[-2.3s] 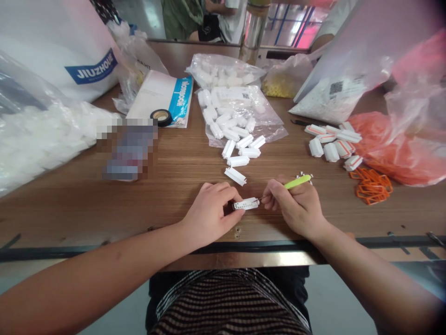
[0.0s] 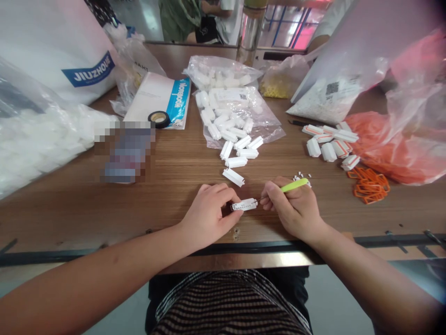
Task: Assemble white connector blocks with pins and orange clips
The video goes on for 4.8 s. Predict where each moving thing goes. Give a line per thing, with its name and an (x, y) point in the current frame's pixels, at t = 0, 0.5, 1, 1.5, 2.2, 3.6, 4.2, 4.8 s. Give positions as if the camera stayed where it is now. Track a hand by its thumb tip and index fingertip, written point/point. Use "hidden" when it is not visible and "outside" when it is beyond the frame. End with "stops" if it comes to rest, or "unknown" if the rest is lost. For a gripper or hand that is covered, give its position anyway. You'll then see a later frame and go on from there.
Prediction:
lime green handled pick tool: (290, 187) (303, 190) (295, 187) (290, 186) (297, 184) (294, 185) (308, 190) (300, 186)
right hand: (268, 186)/(264, 203) (279, 186)/(271, 204) (273, 183)/(268, 203) (269, 185)/(266, 203) (276, 179)/(269, 199) (272, 184)/(268, 202) (279, 187)/(272, 203) (276, 183)/(270, 203)

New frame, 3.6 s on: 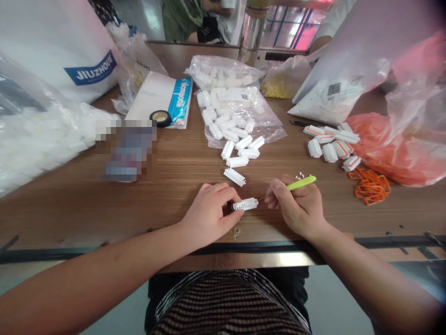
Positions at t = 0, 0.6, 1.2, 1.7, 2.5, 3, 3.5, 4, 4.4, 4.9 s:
lime green handled pick tool: (295, 185) (309, 190) (301, 186) (289, 188) (327, 163) (314, 173) stops
orange rectangular clip: hidden hidden hidden hidden hidden hidden hidden (363, 174) (342, 207) (348, 197)
left hand: (241, 210)/(239, 210) (241, 210)/(239, 210) (241, 210)/(239, 210) (240, 209)/(238, 209) (240, 210)/(238, 211) (239, 210)/(237, 210) (243, 211)/(245, 205) stops
right hand: (274, 184)/(269, 201) (280, 187)/(273, 203) (277, 182)/(271, 203) (267, 188)/(267, 204) (317, 163)/(309, 161) (318, 169)/(301, 160) (376, 175)/(374, 179) (367, 177)/(371, 181) (351, 207)/(350, 212) (349, 197)/(352, 201)

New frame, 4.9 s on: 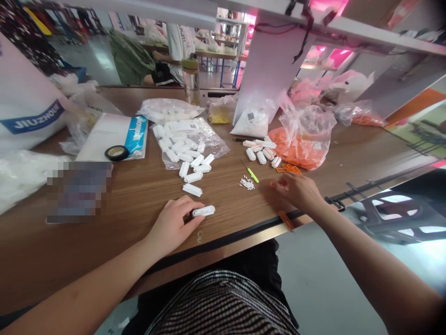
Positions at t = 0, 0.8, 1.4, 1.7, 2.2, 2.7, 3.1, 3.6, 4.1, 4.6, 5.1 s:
white connector block: (203, 211) (203, 213) (209, 199) (207, 200) (205, 202) stops
orange rectangular clip: (276, 185) (271, 188) (219, 193) (214, 197) (211, 200) stops
left hand: (202, 215)/(205, 209) (201, 218)/(206, 212) (206, 205)/(213, 193) (207, 210)/(212, 196) (207, 214)/(208, 194) (207, 215)/(205, 201) stops
right hand: (276, 185)/(279, 188) (272, 190)/(275, 195) (223, 198)/(223, 203) (217, 203)/(218, 208) (212, 208)/(214, 212) (211, 206)/(215, 207) (211, 208)/(211, 201) (213, 205)/(211, 206) (213, 207)/(212, 211) (213, 206)/(212, 201) (211, 207)/(211, 201)

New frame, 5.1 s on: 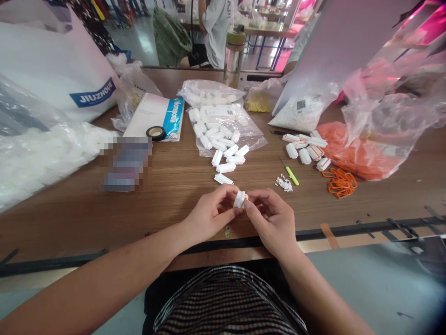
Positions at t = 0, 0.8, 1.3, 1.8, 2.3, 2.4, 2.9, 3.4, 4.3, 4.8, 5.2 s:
white connector block: (240, 199) (239, 198) (237, 197) (234, 195) (233, 194) (234, 194) (234, 193) (237, 198) (241, 209) (239, 211) (238, 213)
orange rectangular clip: (246, 198) (243, 196) (239, 198) (236, 194) (235, 195) (234, 195) (233, 194) (237, 198) (240, 208) (238, 211) (238, 213)
left hand: (242, 211)/(241, 198) (244, 214)/(246, 184) (238, 196)/(242, 184) (235, 191)/(239, 182) (233, 189)/(237, 181) (234, 188)/(238, 181) (234, 193)/(238, 180) (238, 205)/(243, 185) (238, 206)/(250, 190) (237, 201)/(248, 193) (238, 203)/(249, 198)
right hand: (247, 204)/(247, 198) (243, 203)/(243, 198) (241, 209)/(238, 193) (245, 208)/(243, 207) (244, 214)/(239, 210) (243, 214)/(240, 210) (242, 214)/(237, 208) (246, 206)/(243, 205) (247, 204)/(243, 203) (244, 205)/(242, 203) (244, 206)/(242, 206)

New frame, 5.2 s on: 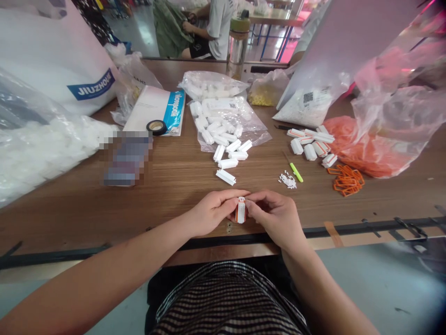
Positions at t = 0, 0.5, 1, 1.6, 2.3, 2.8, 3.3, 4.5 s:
white connector block: (240, 210) (237, 199) (236, 197) (316, 142) (321, 141) stops
orange rectangular clip: (240, 210) (238, 199) (237, 196) (316, 142) (321, 142) stops
white connector block: (226, 177) (226, 177) (226, 177) (226, 177) (227, 180) (233, 187) (240, 188) (241, 194)
left hand: (240, 200)/(251, 195) (237, 201)/(244, 184) (239, 212)/(245, 184) (238, 199)/(241, 187) (224, 183)/(229, 177) (225, 189)/(232, 176) (235, 192)/(239, 184) (235, 198)/(240, 193)
right hand: (246, 203)/(245, 203) (244, 208)/(239, 198) (245, 205)/(239, 197) (307, 146)/(313, 146) (291, 155)/(288, 156) (252, 190)/(246, 182) (247, 193)/(242, 187) (247, 200)/(243, 196)

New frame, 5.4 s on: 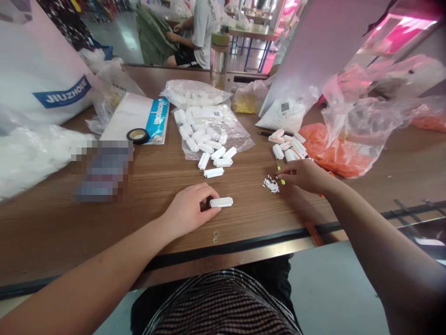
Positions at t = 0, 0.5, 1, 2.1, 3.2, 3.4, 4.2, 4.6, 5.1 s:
right hand: (281, 175)/(278, 177) (275, 176)/(276, 178) (222, 200)/(222, 204) (257, 175)/(252, 174) (224, 201)/(226, 204) (220, 202)/(221, 205) (239, 189)/(233, 190) (273, 176)/(272, 178) (275, 176)/(274, 179)

